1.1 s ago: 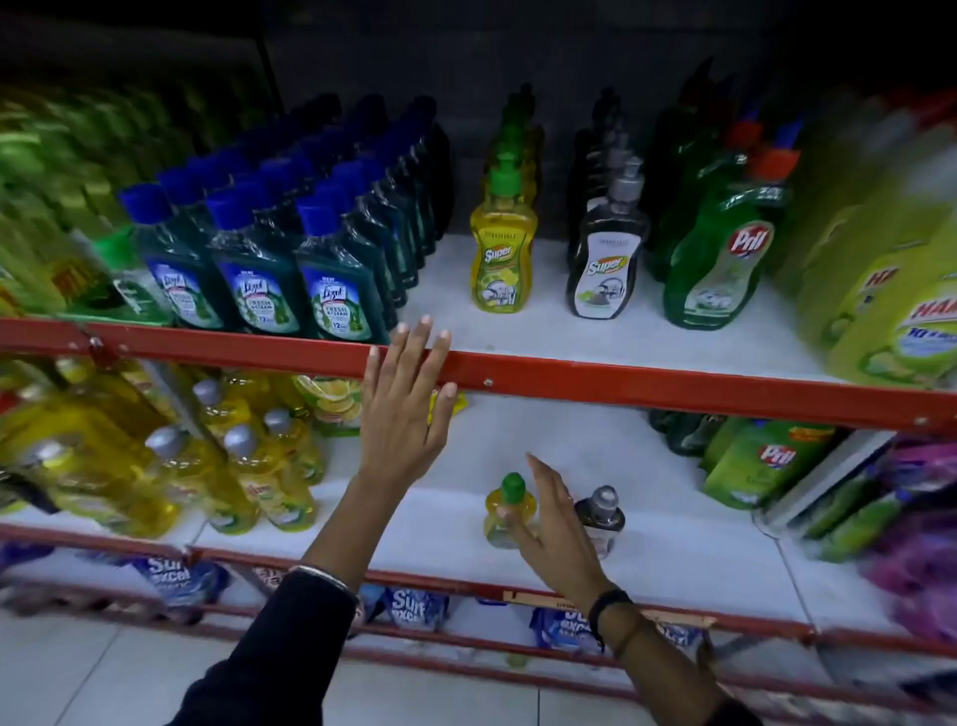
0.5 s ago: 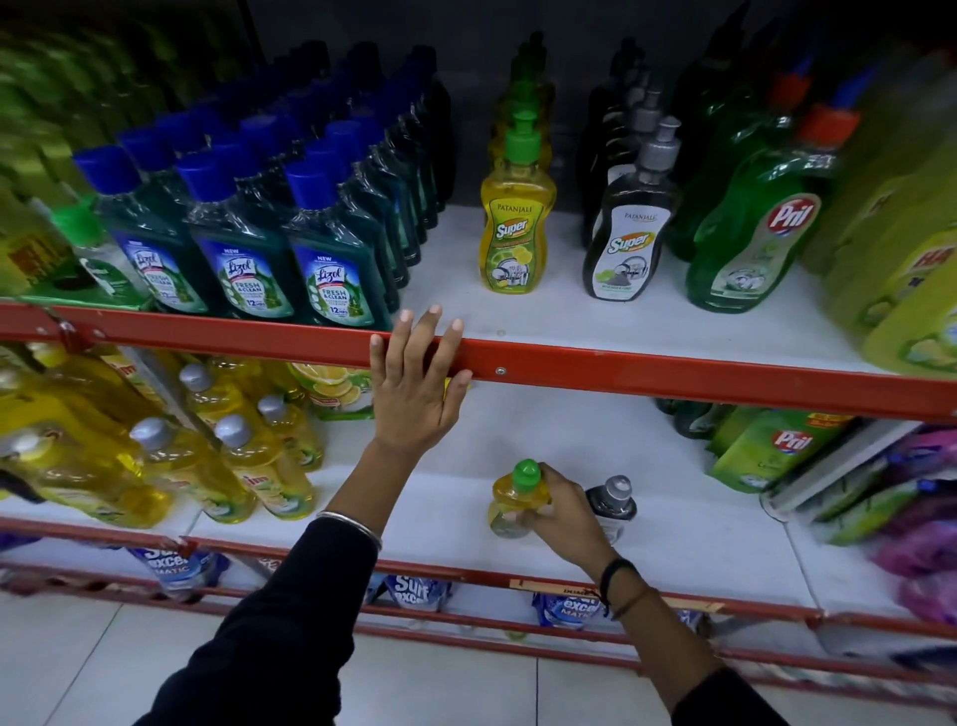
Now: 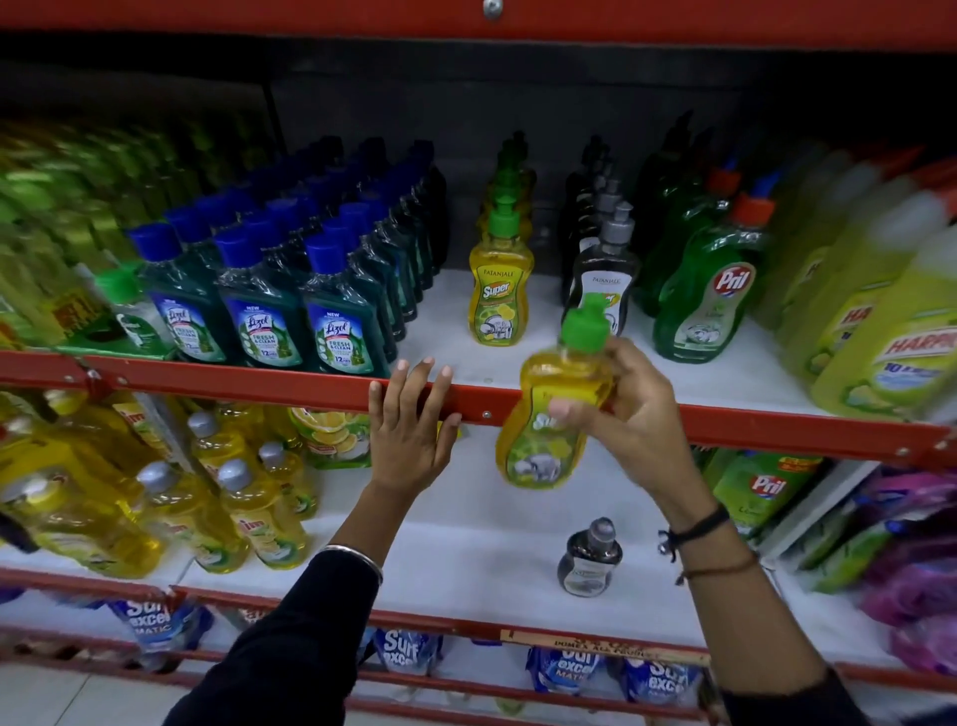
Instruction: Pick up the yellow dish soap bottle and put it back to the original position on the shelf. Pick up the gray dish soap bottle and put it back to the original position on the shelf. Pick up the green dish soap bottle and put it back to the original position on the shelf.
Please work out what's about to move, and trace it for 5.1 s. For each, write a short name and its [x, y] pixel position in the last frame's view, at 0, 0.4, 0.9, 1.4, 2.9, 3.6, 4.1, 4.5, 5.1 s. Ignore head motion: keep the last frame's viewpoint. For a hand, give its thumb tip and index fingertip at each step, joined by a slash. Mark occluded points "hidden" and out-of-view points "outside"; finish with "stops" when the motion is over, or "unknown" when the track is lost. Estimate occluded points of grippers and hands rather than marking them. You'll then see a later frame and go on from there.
yellow dish soap bottle with green cap: [555, 404] [515, 308] [505, 312] stops
gray dish soap bottle: [591, 560] [591, 560] [591, 560] [593, 557] [610, 320] stops
green Pril dish soap bottle: hidden hidden hidden outside outside outside outside outside [785, 306]
left hand: [451, 400]/[437, 357] [451, 398]/[437, 356] [452, 399]/[439, 358] [452, 399]/[436, 359] [457, 399]/[436, 358] [593, 330]/[579, 273] [595, 330]/[571, 271] [596, 330]/[575, 271] [597, 337]/[591, 274]
right hand: [548, 405]/[567, 338] [496, 304]/[528, 266] [521, 315]/[554, 276] [585, 564]/[599, 515] [603, 314]/[626, 271] outside outside outside [759, 262]/[864, 230]

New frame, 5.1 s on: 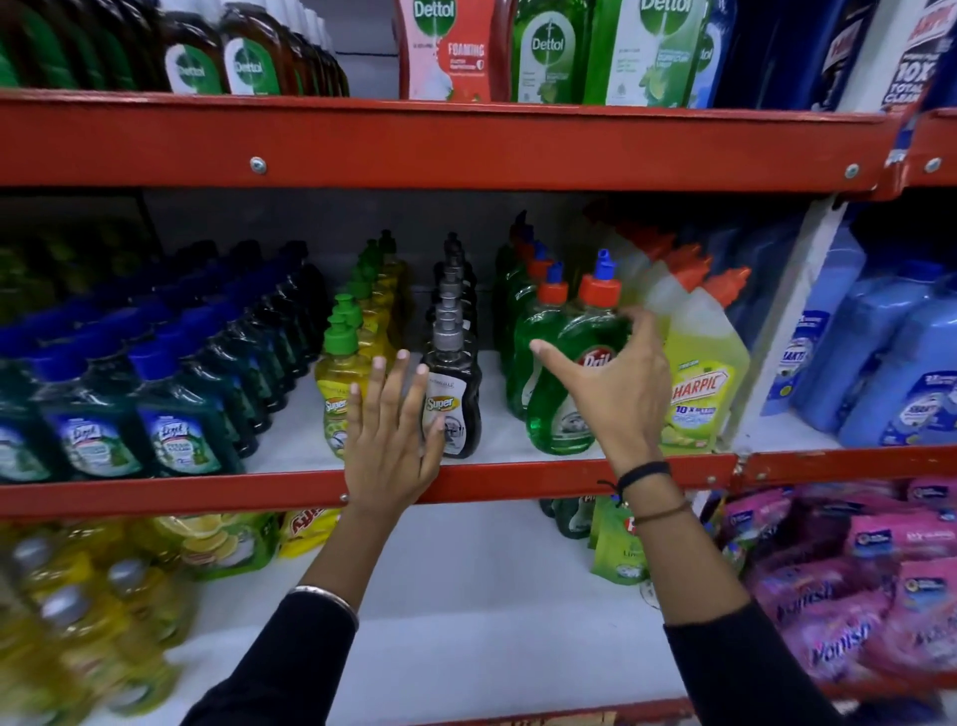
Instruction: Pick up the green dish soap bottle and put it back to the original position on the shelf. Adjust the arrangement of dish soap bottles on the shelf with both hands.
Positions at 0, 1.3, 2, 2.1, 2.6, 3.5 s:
green Pril dish soap bottle: [580, 370] [556, 383] stops
left hand: [435, 411]/[415, 357] [515, 389]/[525, 359] [365, 369]/[419, 358] [364, 379]/[422, 359] [357, 385]/[415, 368] [248, 393]/[305, 357]
right hand: [537, 338]/[615, 307] [641, 379]/[590, 376] [515, 398]/[473, 383] [522, 396]/[472, 386] [532, 391]/[471, 389] [379, 397]/[375, 378]

